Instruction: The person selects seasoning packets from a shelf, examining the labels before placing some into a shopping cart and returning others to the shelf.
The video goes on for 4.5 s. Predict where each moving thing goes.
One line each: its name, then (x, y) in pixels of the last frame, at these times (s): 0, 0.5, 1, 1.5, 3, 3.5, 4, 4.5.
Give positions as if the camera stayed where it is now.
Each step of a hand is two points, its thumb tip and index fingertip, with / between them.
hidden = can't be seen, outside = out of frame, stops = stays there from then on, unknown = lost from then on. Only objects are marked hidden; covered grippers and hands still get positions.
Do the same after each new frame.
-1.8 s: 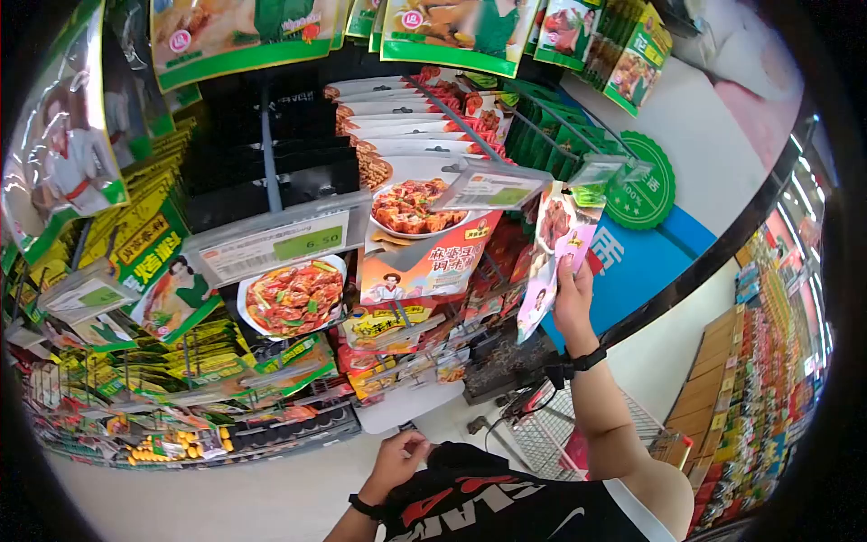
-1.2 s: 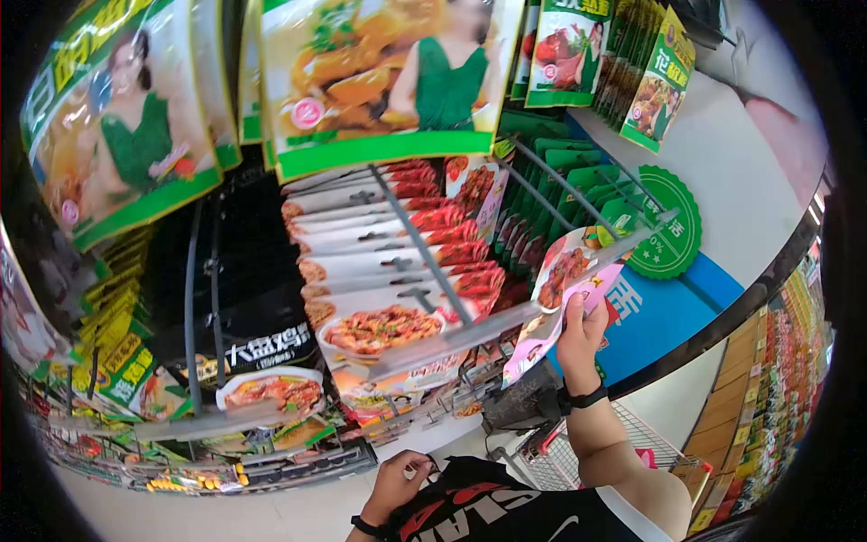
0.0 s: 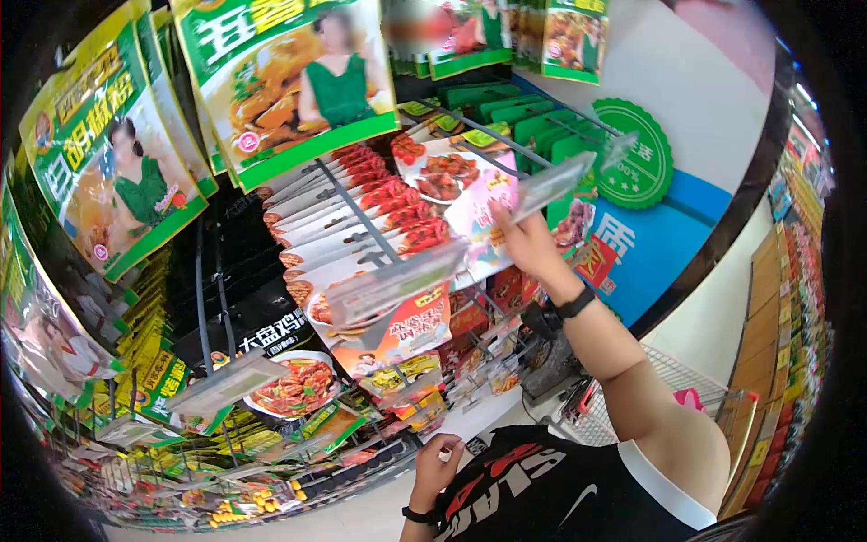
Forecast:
pink braised pork seasoning packet: (467, 201) (432, 178) (441, 192) stops
red and white seasoning packet: hidden hidden hidden hidden (591, 405) (635, 385) (555, 433) (490, 433)
left hand: (462, 444)/(458, 441) (479, 475)/(474, 472) (523, 524)/(536, 499) (567, 521)/(578, 497) (617, 450)/(611, 439) (594, 452)/(590, 436) (545, 446)/(533, 431) (492, 456)/(482, 444)
right hand: (494, 208)/(491, 192) (471, 216)/(486, 194) (559, 374)/(556, 352) (619, 405)/(619, 403) (598, 407)/(594, 409) (640, 386)/(637, 385) (591, 422)/(581, 421) (525, 425)/(533, 396)

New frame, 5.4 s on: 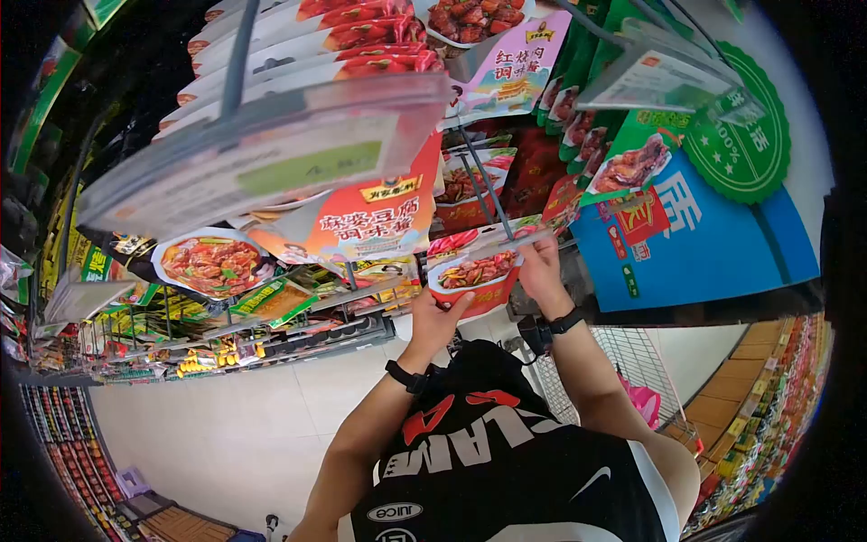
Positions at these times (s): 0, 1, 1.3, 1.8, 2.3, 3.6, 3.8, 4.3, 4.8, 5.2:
red and white seasoning packet: (473, 272) (470, 227) (469, 196) (454, 189) (465, 193) stops
red and white seasoning packet: hidden hidden hidden hidden hidden hidden hidden hidden (559, 340) (618, 386)
left hand: (472, 296)/(459, 282) (455, 306)/(441, 283) (457, 341)/(453, 326) (454, 368)/(454, 352) (459, 405)/(463, 392) (576, 426)/(581, 407) (553, 425)/(548, 417) (548, 448)/(546, 446) (542, 442)/(538, 438) (566, 419)/(569, 398)
right hand: (518, 234)/(515, 232) (503, 184)/(496, 178) (501, 170)/(494, 165) (488, 160)/(486, 158) (489, 250)/(499, 227) (547, 407)/(547, 401) (558, 395)/(554, 385) (568, 364)/(570, 344) (554, 347)/(556, 350) (617, 373)/(610, 374)

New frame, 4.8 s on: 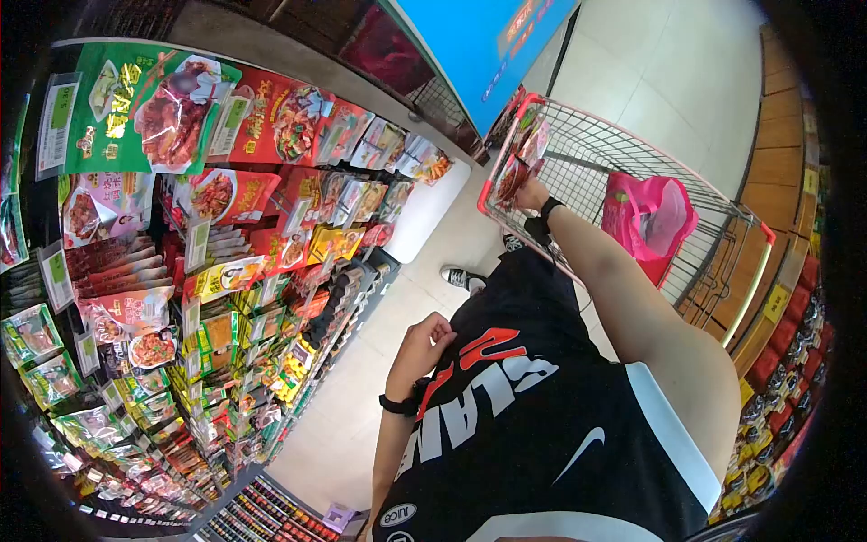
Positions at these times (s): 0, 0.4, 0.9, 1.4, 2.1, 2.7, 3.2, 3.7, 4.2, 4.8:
red and white seasoning packet: (512, 180) (522, 225) (365, 235) (267, 251) (256, 242) (250, 238) (243, 234) (245, 231) (228, 222) (230, 200)
left hand: (452, 335)/(446, 332) (468, 299)/(459, 272) (399, 270)/(402, 263) (308, 276)/(302, 260) (277, 258)/(274, 245) (270, 254)/(268, 241) (267, 255)/(264, 243) (273, 252)/(273, 243) (288, 266)/(274, 246) (305, 285)/(304, 268)
right hand: (510, 191)/(518, 191) (501, 211)/(499, 215) (369, 306)/(333, 280) (287, 252)/(280, 222) (269, 219)/(270, 212) (266, 218)/(264, 213) (260, 217)/(260, 211) (258, 215)/(257, 209) (235, 194)/(241, 185) (236, 179)/(250, 151)

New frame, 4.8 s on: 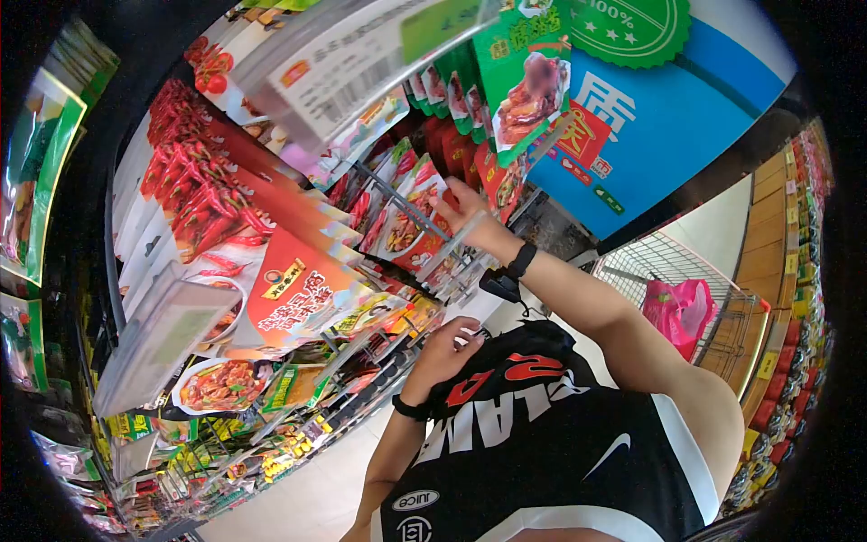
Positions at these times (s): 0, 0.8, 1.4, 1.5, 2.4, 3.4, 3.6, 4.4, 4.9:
pink braised pork seasoning packet: hidden hidden (629, 247) (628, 246) (617, 246) (653, 290) (600, 272) (514, 257) (435, 145)
left hand: (480, 341)/(476, 323) (574, 376)/(575, 348) (608, 370)/(604, 358) (609, 374)/(604, 361) (614, 380)/(606, 371) (597, 329)/(597, 317) (605, 321)/(603, 316) (521, 351)/(516, 332) (518, 382)/(526, 355)
right hand: (427, 201)/(441, 181) (556, 296)/(544, 289) (616, 269)/(616, 257) (614, 269)/(613, 252) (606, 264)/(605, 257) (696, 334)/(682, 314) (693, 322)/(682, 314) (536, 259)/(522, 244) (453, 147)/(448, 136)

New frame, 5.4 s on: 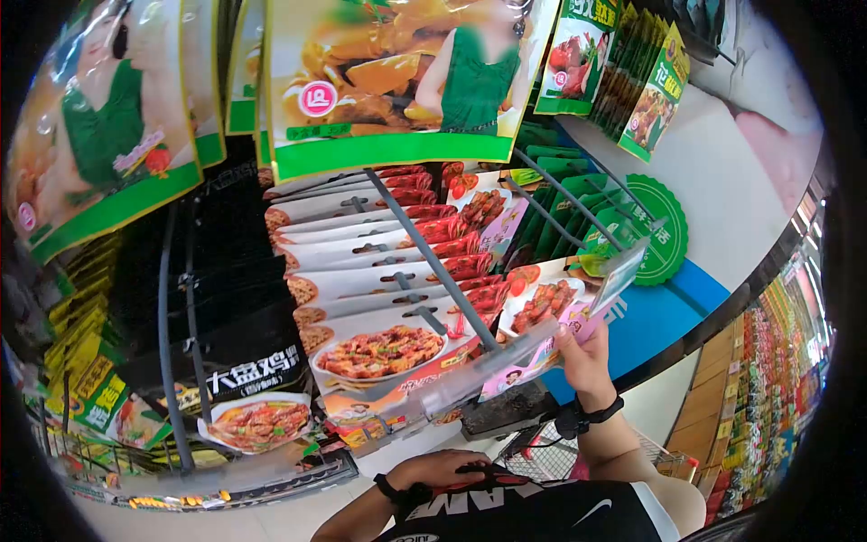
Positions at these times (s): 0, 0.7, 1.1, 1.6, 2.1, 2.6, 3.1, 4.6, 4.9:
pink braised pork seasoning packet: (539, 322) (533, 274) (488, 243) stops
pink braised pork seasoning packet: hidden hidden hidden hidden (553, 417) (553, 417) (558, 413) (517, 517) (450, 513)
left hand: (483, 477)/(493, 463) (476, 469)/(482, 453) (476, 472)/(484, 455) (502, 483)/(509, 464) (560, 491)/(551, 478) (581, 496)/(572, 488) (572, 505)/(563, 497) (486, 536)/(482, 513) outside/(445, 533)
right hand: (557, 328)/(555, 305) (541, 286)/(542, 287) (506, 265)/(501, 262) (514, 298)/(530, 247) (602, 456)/(584, 449) (570, 436)/(569, 431) (550, 424)/(554, 410) (576, 497)/(569, 500) (517, 520)/(522, 492)

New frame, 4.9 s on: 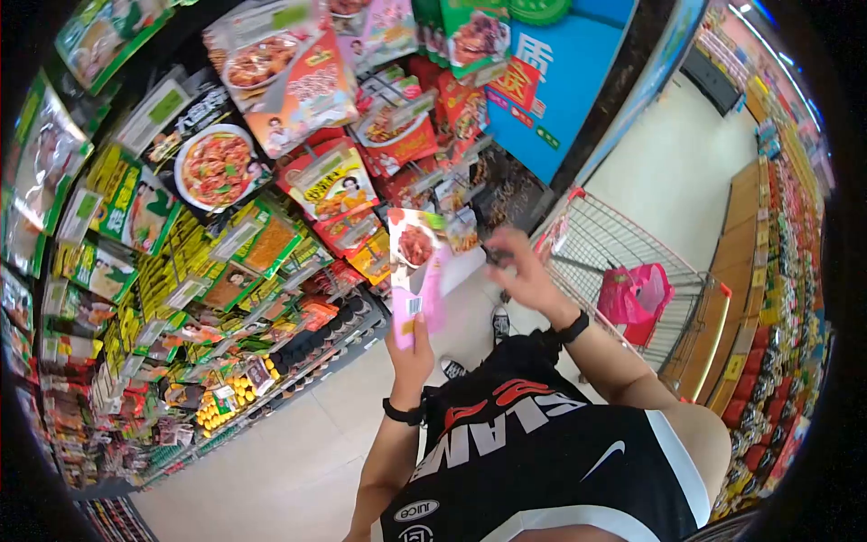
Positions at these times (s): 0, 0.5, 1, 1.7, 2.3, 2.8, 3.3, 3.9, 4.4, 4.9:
pink braised pork seasoning packet: (417, 275) (436, 200) (406, 86) (407, 67) (397, 59) (376, 38) (371, 29) stops
left hand: (424, 319)/(416, 301) (455, 302)/(426, 254) (446, 175)/(429, 133) (436, 138)/(412, 106) (438, 135)/(423, 104) (447, 148)/(434, 117) (460, 210)/(449, 187) (486, 332)/(482, 316) (513, 345)/(512, 326) (570, 302)/(560, 286)
right hand: (488, 278)/(487, 241) (451, 234)/(437, 242) (426, 90)/(416, 91) (434, 48)/(413, 61) (425, 38)/(426, 68) (412, 37)/(398, 57) (405, 25)/(394, 45) (376, 72)/(370, 22) (405, 89)/(400, 53) (564, 264)/(559, 254)

